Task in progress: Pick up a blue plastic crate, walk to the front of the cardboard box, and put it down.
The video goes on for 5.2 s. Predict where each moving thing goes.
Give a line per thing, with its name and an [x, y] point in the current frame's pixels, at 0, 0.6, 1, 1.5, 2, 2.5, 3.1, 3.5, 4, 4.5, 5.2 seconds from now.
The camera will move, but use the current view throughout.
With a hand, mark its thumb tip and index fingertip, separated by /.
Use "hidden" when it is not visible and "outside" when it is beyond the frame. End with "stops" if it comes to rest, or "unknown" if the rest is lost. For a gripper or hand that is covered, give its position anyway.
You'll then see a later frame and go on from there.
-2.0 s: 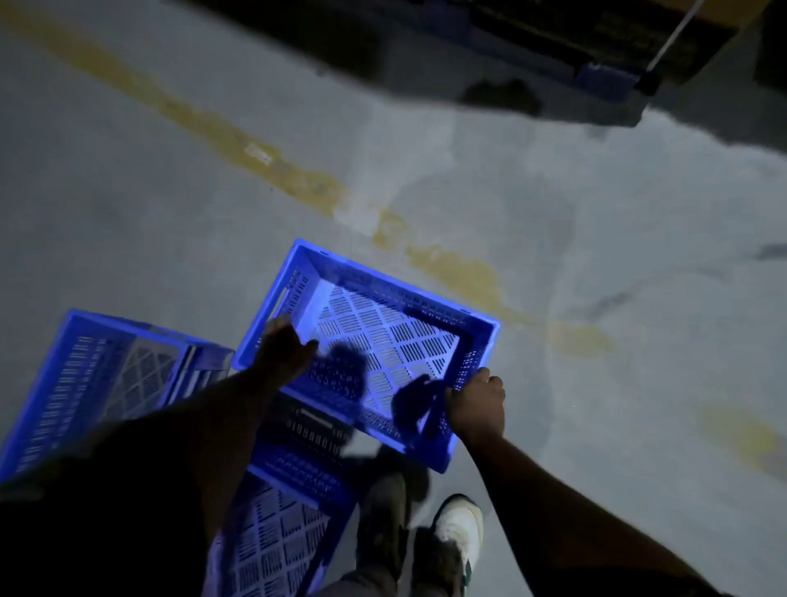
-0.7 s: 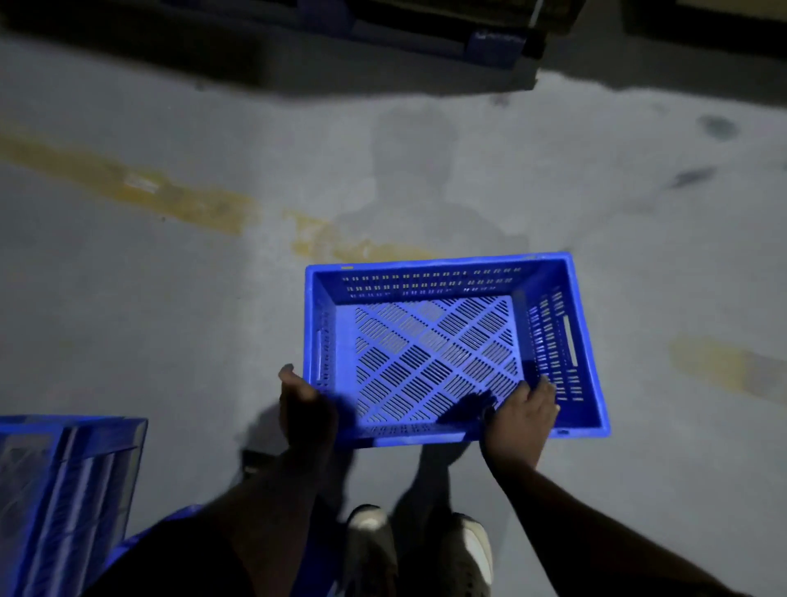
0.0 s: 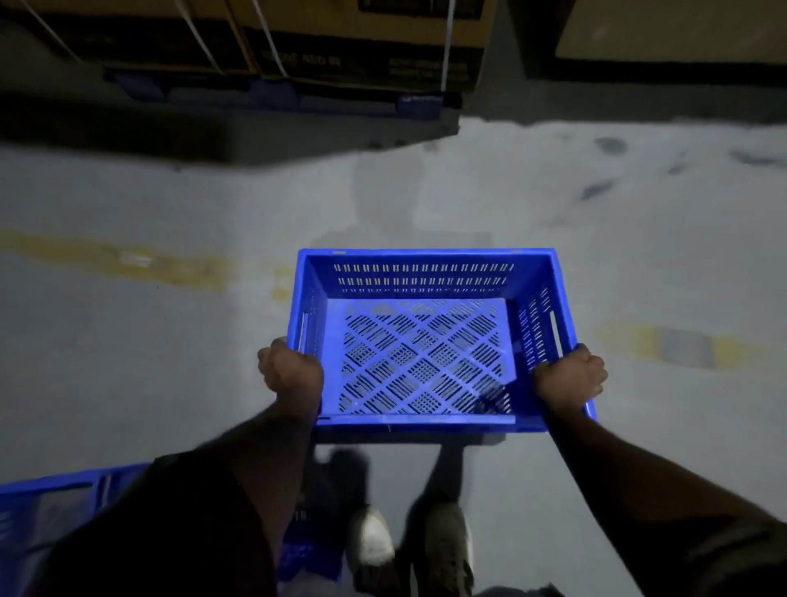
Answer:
blue plastic crate: [433, 345] hidden hidden hidden outside outside outside outside outside outside outside
left hand: [301, 360]/[290, 344] outside unknown
right hand: [546, 369]/[576, 355] outside unknown

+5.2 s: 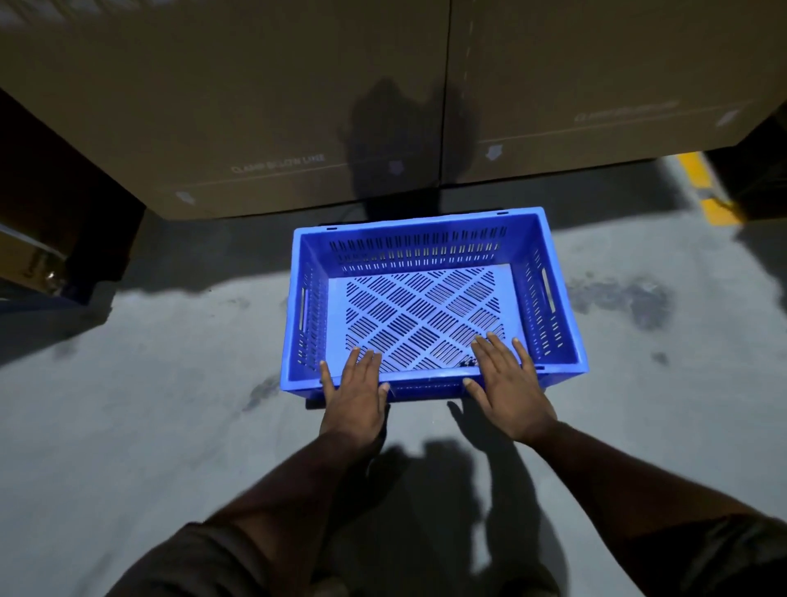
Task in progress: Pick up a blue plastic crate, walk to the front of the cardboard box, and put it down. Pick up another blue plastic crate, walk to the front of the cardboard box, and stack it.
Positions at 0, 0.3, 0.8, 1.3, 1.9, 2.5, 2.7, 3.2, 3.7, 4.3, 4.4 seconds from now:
blue plastic crate: [427, 305] [411, 298] stops
left hand: [384, 380]/[376, 351] [406, 389]/[376, 349] [413, 329]/[366, 268] unknown
right hand: [469, 378]/[480, 350] [458, 367]/[484, 341] [454, 326]/[501, 286] unknown

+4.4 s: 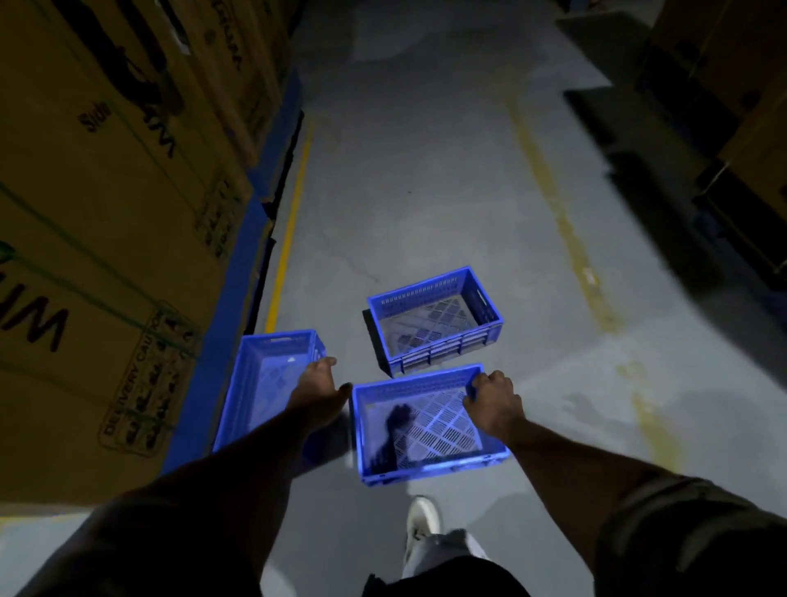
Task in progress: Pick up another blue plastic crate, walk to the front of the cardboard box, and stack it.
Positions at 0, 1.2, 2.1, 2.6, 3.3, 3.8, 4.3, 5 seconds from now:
blue plastic crate: [428, 425] [428, 425] [419, 421] [465, 498] [510, 557] [511, 565] outside outside
left hand: [354, 381]/[328, 364] [420, 349]/[425, 333] [406, 390]/[403, 381] [471, 456]/[484, 449] [473, 482]/[480, 476] [493, 477]/[502, 463] [530, 481]/[531, 471] outside/[754, 526]
right hand: [465, 395]/[478, 384] [443, 414]/[461, 428] [422, 457]/[426, 467] [441, 526]/[436, 536] [456, 573]/outside outside outside outside

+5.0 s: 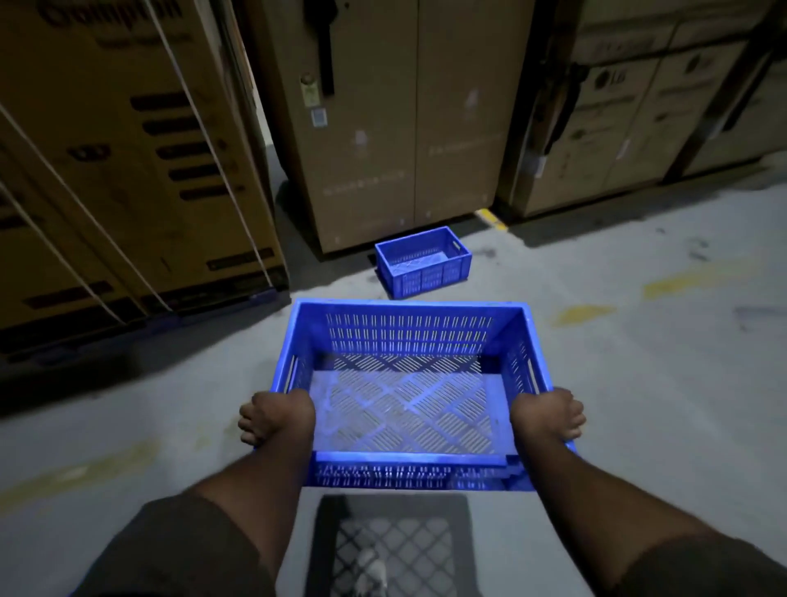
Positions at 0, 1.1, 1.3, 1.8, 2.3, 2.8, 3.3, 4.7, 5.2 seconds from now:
blue plastic crate: [412, 394] [449, 231] [451, 220] [432, 207] [417, 233] [408, 241] [412, 244] [424, 239] [425, 239]
left hand: [292, 398]/[272, 409] [381, 217]/[371, 233] [388, 209]/[379, 224] [382, 196]/[375, 208] [379, 235]/[374, 239] [374, 243]/[373, 242] [376, 246]/[374, 246] [428, 235]/[417, 231] [432, 235]/[423, 231]
right hand: [533, 407]/[554, 404] [525, 201]/[530, 207] [517, 185]/[523, 192] [487, 183]/[491, 186] [459, 216]/[460, 212] [447, 227]/[448, 221] [446, 231]/[451, 227] [442, 236]/[445, 239] [439, 232]/[442, 229]

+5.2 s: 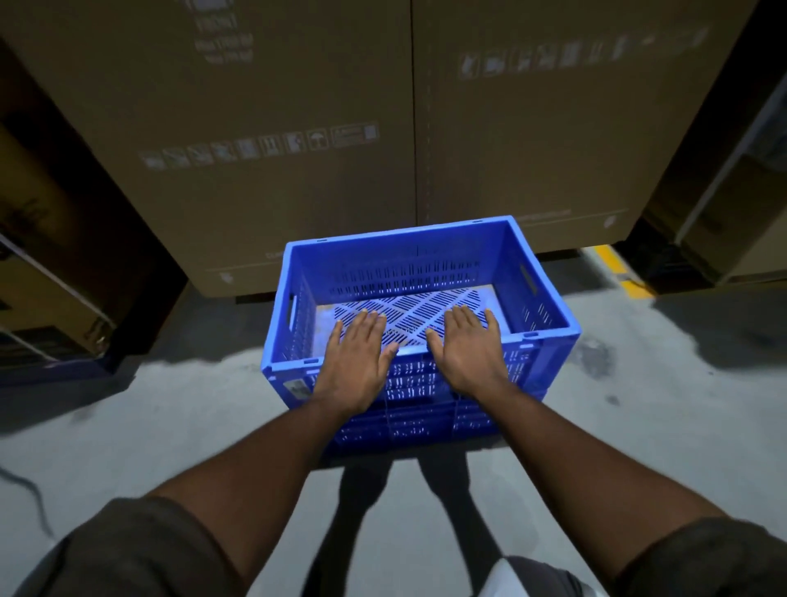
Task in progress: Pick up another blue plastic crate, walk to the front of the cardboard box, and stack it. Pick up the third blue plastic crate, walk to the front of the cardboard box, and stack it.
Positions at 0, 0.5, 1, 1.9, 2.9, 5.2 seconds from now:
left hand: [395, 342]/[381, 313] [392, 338]/[380, 311] [372, 267]/[347, 239] unknown
right hand: [431, 329]/[453, 311] [428, 323]/[450, 306] [403, 272]/[429, 263] unknown

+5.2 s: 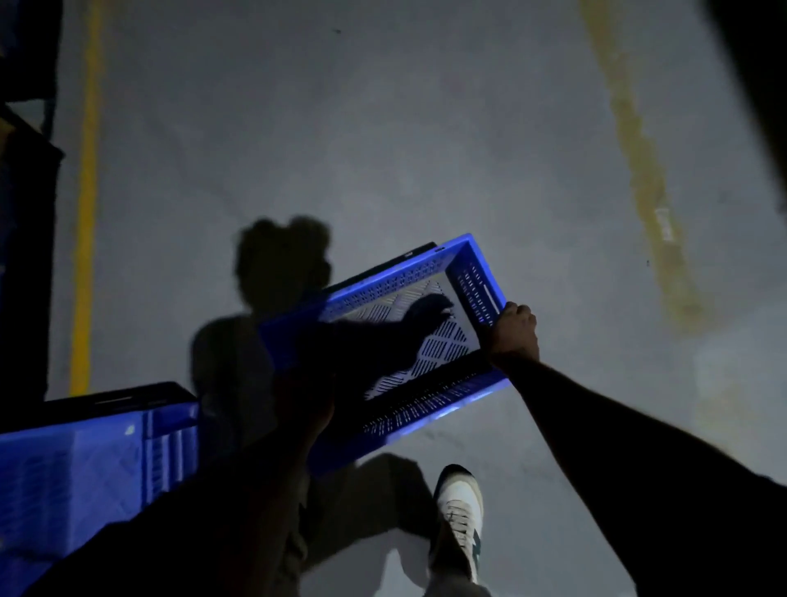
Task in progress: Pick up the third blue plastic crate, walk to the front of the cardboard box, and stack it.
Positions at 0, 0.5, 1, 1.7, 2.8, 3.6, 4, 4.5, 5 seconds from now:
blue plastic crate: [387, 351] [408, 338] [483, 431] [566, 567] hidden hidden hidden hidden hidden
right hand: [483, 326]/[509, 315] [501, 354]/[521, 342] [520, 533]/[545, 546] outside unknown

